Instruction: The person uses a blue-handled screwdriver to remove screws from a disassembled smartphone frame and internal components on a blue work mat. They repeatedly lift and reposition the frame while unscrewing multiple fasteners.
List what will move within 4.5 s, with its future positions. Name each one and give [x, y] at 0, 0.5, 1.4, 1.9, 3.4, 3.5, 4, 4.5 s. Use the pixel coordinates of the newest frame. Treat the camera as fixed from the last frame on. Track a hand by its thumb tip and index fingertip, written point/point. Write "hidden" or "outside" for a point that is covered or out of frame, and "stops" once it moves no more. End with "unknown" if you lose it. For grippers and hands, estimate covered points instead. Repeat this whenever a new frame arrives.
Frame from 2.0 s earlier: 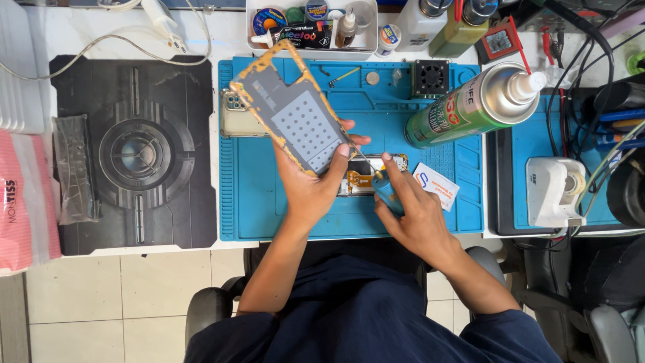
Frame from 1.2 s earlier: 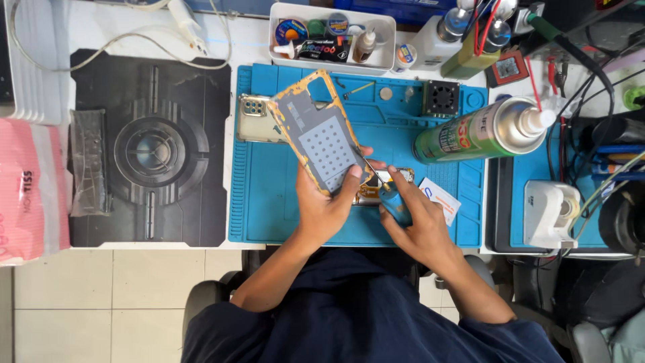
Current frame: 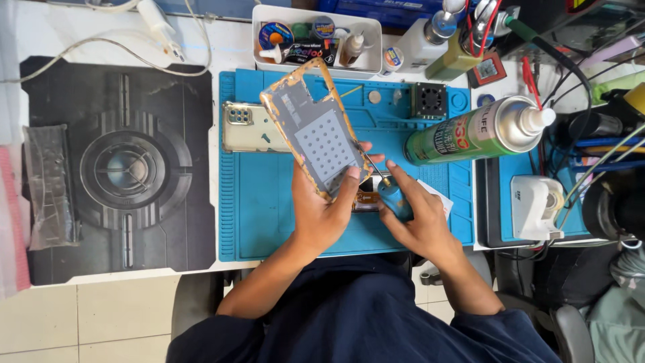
gray phone back cover with orange adhesive edges: [315, 128] [311, 120] [319, 131] [320, 130] [304, 114] [318, 116] [352, 130] [366, 139]
blue-handled electric screwdriver: [394, 198] [394, 202] [391, 212] [393, 214] [393, 211] [396, 211] [404, 200] [415, 194]
left hand: [355, 168]/[339, 134] [355, 161]/[334, 127] [370, 169]/[345, 138] [371, 166]/[346, 136] [362, 153]/[348, 127] [370, 155]/[360, 133] [378, 164]/[373, 140] [387, 174]/[381, 150]
right hand: [382, 206]/[392, 161] [383, 207]/[398, 164] [379, 215]/[399, 173] [380, 220]/[399, 176] [379, 216]/[397, 177] [382, 216]/[401, 177] [390, 206]/[412, 162] [399, 197]/[422, 153]

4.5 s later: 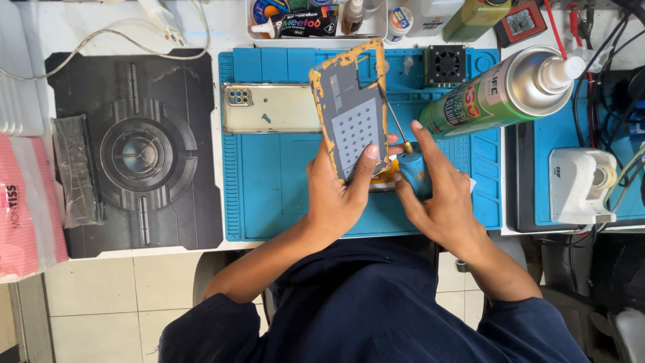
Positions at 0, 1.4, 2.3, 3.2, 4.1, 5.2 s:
gray phone back cover with orange adhesive edges: [350, 111] [365, 126] [374, 135] [353, 135] [293, 141] [260, 143]
blue-handled electric screwdriver: [415, 171] [424, 159] [440, 158] [440, 151] [398, 171] [433, 185]
opened smartphone with orange ribbon cable: [384, 173] [384, 173] [384, 173] [384, 173] [367, 174] [360, 151]
left hand: [373, 148]/[370, 123] [383, 159]/[383, 131] [386, 168]/[388, 144] [357, 167]/[359, 142] [276, 140]/[275, 127] [372, 167]/[370, 122]
right hand: [399, 176]/[420, 125] [409, 166]/[435, 115] [423, 155]/[445, 106] [422, 155]/[451, 102] [384, 201]/[394, 153] [380, 214]/[425, 164]

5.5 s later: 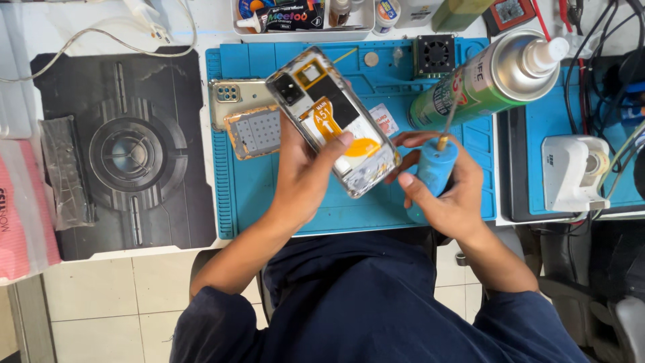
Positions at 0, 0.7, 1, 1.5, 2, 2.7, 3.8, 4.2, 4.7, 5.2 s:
blue-handled electric screwdriver: [433, 173] [398, 187] [396, 187] [399, 182] [409, 169] [421, 176] [439, 160] [426, 160] [351, 181] [351, 163]
opened smartphone with orange ribbon cable: [334, 122] [299, 105] [290, 109] [301, 123] [295, 123] [298, 149] [234, 164] [201, 157] [131, 135] [163, 115]
left hand: [345, 132]/[317, 81] [352, 144]/[290, 80] [351, 144]/[285, 86] [360, 150]/[307, 95] [357, 137]/[308, 85] [359, 168]/[314, 115] [309, 172]/[266, 130] [297, 166]/[250, 120] [290, 157]/[238, 100] [287, 151]/[238, 92]
right hand: [401, 175]/[410, 145] [385, 198]/[398, 141] [386, 195]/[399, 142] [389, 189]/[407, 137] [390, 168]/[418, 136] [403, 168]/[430, 144] [418, 154]/[448, 126] [406, 152]/[438, 125] [342, 186]/[353, 146] [336, 170]/[351, 124]

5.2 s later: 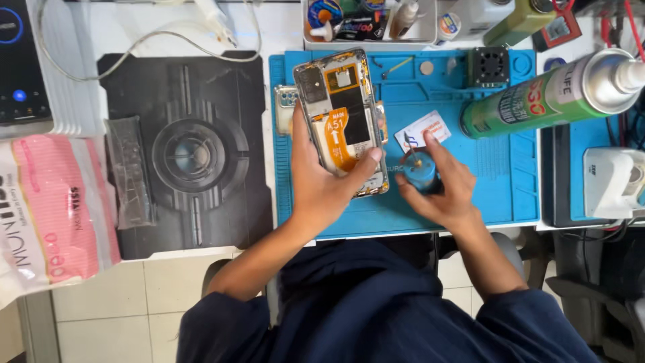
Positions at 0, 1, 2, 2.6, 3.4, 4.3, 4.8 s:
blue-handled electric screwdriver: [420, 170] [397, 195] [401, 190] [402, 192] [405, 194] [411, 204] [412, 196]
opened smartphone with orange ribbon cable: [342, 125] [321, 128] [327, 130] [320, 120] [314, 116] [314, 117] [334, 135]
left hand: [377, 158]/[331, 98] [361, 155]/[311, 98] [367, 156]/[326, 104] [361, 145]/[317, 102] [360, 155]/[293, 102] [361, 157]/[280, 91] [370, 159]/[335, 110]
right hand: [398, 176]/[428, 133] [385, 202]/[399, 155] [389, 196]/[404, 143] [391, 199]/[403, 148] [392, 200]/[406, 150] [399, 210]/[409, 161] [400, 203]/[412, 152]

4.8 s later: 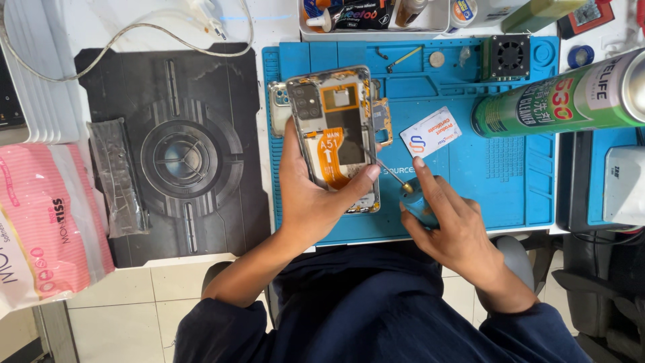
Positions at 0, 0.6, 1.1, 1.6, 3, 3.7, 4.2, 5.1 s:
blue-handled electric screwdriver: [418, 204] [433, 187] [423, 204] [436, 195] [439, 200] [417, 215] [400, 232] [400, 228]
opened smartphone with orange ribbon cable: [334, 139] [356, 168] [343, 183] [351, 191] [354, 190] [352, 188] [345, 185] [343, 186]
left hand: [373, 167]/[335, 112] [379, 175]/[371, 141] [374, 171]/[373, 158] [384, 175]/[376, 166] [386, 174]/[381, 163] [382, 168]/[376, 160] [374, 166]/[367, 158] [371, 167]/[365, 159]
right hand: [404, 209]/[420, 157] [418, 194]/[441, 139] [412, 210]/[421, 160] [424, 199]/[437, 152] [429, 204]/[437, 159] [400, 219]/[427, 171] [383, 233]/[410, 185] [382, 232]/[408, 180]

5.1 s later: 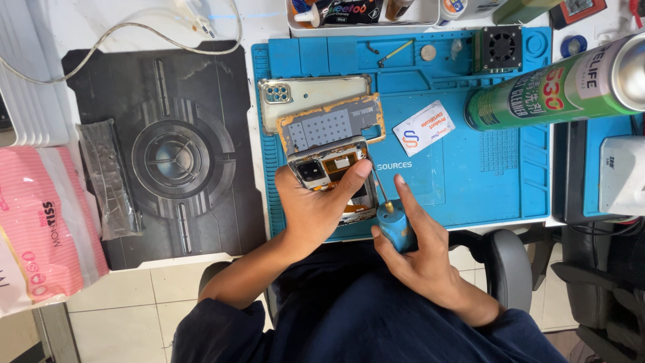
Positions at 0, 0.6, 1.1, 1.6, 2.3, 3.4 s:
blue-handled electric screwdriver: [395, 225] [398, 224] [399, 221] [454, 184] [432, 175] [382, 224]
opened smartphone with orange ribbon cable: [336, 184] [339, 185] [341, 185] [371, 209] [333, 138] [269, 153]
left hand: [363, 164]/[357, 156] [369, 166]/[361, 156] [370, 165]/[364, 156] [407, 211]/[389, 196] [374, 180]/[367, 155] [356, 162]/[348, 139]
right hand: [377, 229]/[401, 176] [378, 228]/[404, 174] [380, 227]/[405, 172] [419, 184]/[437, 156] [405, 168]/[420, 134] [367, 229]/[395, 180]

